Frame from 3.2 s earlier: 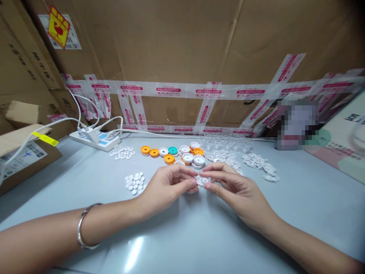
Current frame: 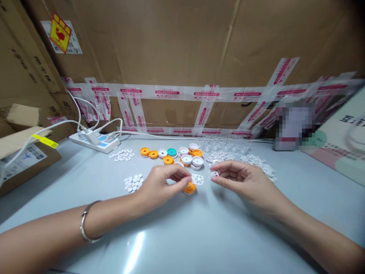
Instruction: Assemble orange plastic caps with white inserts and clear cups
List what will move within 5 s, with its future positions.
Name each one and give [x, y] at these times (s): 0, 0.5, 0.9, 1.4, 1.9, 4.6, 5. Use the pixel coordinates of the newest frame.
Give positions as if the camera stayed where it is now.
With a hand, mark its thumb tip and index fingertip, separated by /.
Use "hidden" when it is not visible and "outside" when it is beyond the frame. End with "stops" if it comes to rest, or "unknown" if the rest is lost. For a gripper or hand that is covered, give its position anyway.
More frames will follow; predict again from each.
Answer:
white plastic insert frame: [197, 180] [199, 181] [199, 182] [200, 183] [194, 183] hidden [193, 187]
white plastic insert basket: [214, 175] [205, 181] [204, 182] [204, 184] hidden hidden hidden
left hand: [190, 179]/[192, 183] [193, 183]/[194, 185] [196, 184]/[197, 187] [196, 185]/[196, 189] [195, 197]/[192, 187] [191, 200]/[191, 187] [193, 203]/[192, 192]
right hand: [211, 177]/[209, 171] [203, 183]/[200, 177] [204, 185]/[202, 180] [201, 187]/[203, 183] [202, 182]/[191, 176] [136, 205]/[133, 179] [201, 141]/[199, 135]

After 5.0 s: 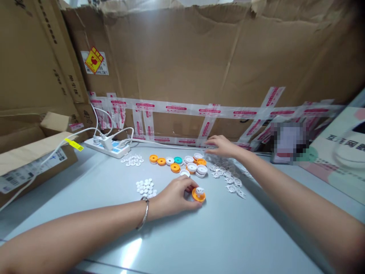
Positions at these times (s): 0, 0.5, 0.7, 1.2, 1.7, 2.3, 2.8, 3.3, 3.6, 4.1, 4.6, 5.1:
orange plastic cap: [198, 196] [195, 189] [195, 184] [196, 183] [196, 183] [196, 184] [199, 185] [197, 182] [196, 181] [196, 182] [190, 176] [190, 182]
white plastic insert frame: [200, 191] [195, 184] [196, 179] [197, 178] [196, 178] [196, 179] [199, 178] [196, 175] [196, 174] [197, 175] [192, 170] [197, 180]
clear plastic cup: hidden [205, 141] [200, 157] [199, 172] [199, 175] [197, 176] [199, 176] [196, 173] [196, 173] [198, 173] [192, 168] [198, 179]
left hand: [201, 205]/[199, 195] [200, 198]/[197, 187] [201, 194]/[198, 184] [200, 189]/[197, 180] [200, 189]/[199, 182] [200, 188]/[201, 182] [202, 187]/[202, 183] [201, 186]/[198, 181] [201, 184]/[197, 181] [201, 185]/[195, 181] [197, 181]/[190, 176] [199, 190]/[189, 181]
right hand: [206, 150]/[204, 146] [206, 140]/[205, 138] [205, 156]/[202, 153] [202, 173]/[195, 163] [200, 177]/[194, 174] [198, 177]/[195, 177] [200, 174]/[196, 172] [198, 172]/[201, 173] [198, 172]/[201, 172] [198, 172]/[201, 171] [194, 175]/[194, 170] [188, 183]/[195, 180]

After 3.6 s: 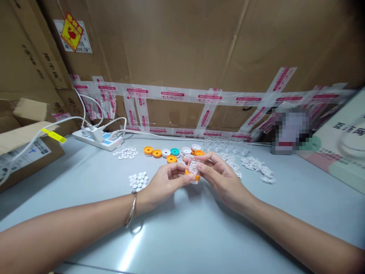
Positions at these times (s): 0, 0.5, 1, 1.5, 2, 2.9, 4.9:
orange plastic cap: [193, 176] [193, 176] [186, 169] [186, 176] [186, 175] [187, 171] hidden
left hand: [198, 179]/[194, 175] [199, 179]/[192, 174] [194, 175]/[186, 169] [196, 184]/[185, 174] [196, 181]/[182, 172] [196, 177]/[189, 171] [193, 177]/[198, 177]
right hand: [195, 166]/[198, 165] [195, 165]/[199, 163] [190, 169]/[191, 163] [183, 177]/[192, 173] [186, 173]/[194, 168] [187, 171]/[187, 164] unknown

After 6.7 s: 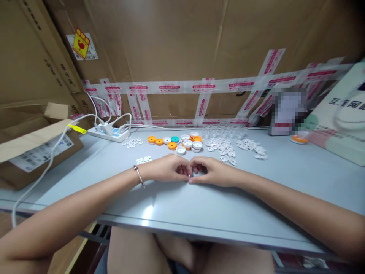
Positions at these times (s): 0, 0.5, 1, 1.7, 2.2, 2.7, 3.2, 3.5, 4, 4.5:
orange plastic cap: [152, 139] [152, 139] [152, 139] [149, 134] [188, 174] [187, 181] stops
small white plastic gear: hidden hidden hidden hidden hidden hidden hidden hidden [128, 154] [148, 156]
left hand: [190, 181]/[191, 180] [132, 152]/[135, 150] [134, 146]/[138, 146] [153, 138]/[152, 130] [190, 188]/[194, 175] [161, 174]/[165, 157] [122, 166]/[127, 159] [114, 158]/[117, 157] [128, 155]/[129, 156] [145, 155]/[145, 158]
right hand: [189, 182]/[191, 175] [187, 184]/[188, 178] [191, 187]/[188, 179] [189, 190]/[186, 178] [196, 193]/[190, 171] [192, 189]/[188, 171] [188, 189]/[187, 175] [188, 190]/[186, 176] [189, 189]/[188, 176] [189, 186]/[187, 171]

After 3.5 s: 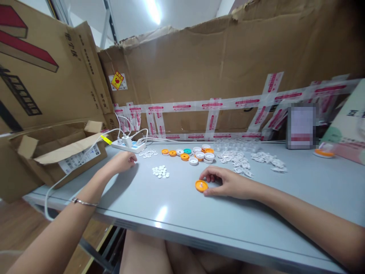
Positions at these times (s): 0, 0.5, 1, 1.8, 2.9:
small white plastic gear: hidden [146, 161] [165, 162] [203, 182] hidden
left hand: [135, 163]/[136, 164] [146, 162]/[146, 164] [162, 160]/[162, 164] [202, 180]/[201, 184] [197, 195]/[204, 182]
right hand: [203, 194]/[200, 183] [203, 193]/[202, 183] [204, 190]/[201, 178] [205, 191]/[204, 184] [205, 185]/[203, 183]

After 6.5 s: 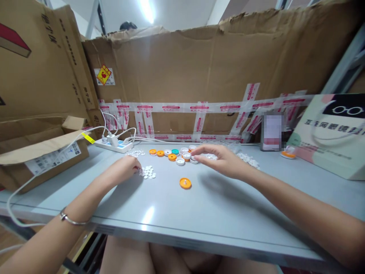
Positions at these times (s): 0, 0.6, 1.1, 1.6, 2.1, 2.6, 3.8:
small white plastic gear: hidden [116, 214] [121, 209] [129, 195] [187, 180] [182, 181] [184, 183]
left hand: [134, 170]/[139, 175] [135, 164]/[138, 167] [124, 213]/[120, 210] [125, 198]/[129, 201] [187, 182]/[193, 184] [180, 179]/[184, 183] [185, 185]/[181, 184]
right hand: [194, 157]/[191, 157] [189, 198]/[181, 175] [187, 196]/[181, 177] [187, 196]/[183, 182] [185, 192]/[185, 183] stops

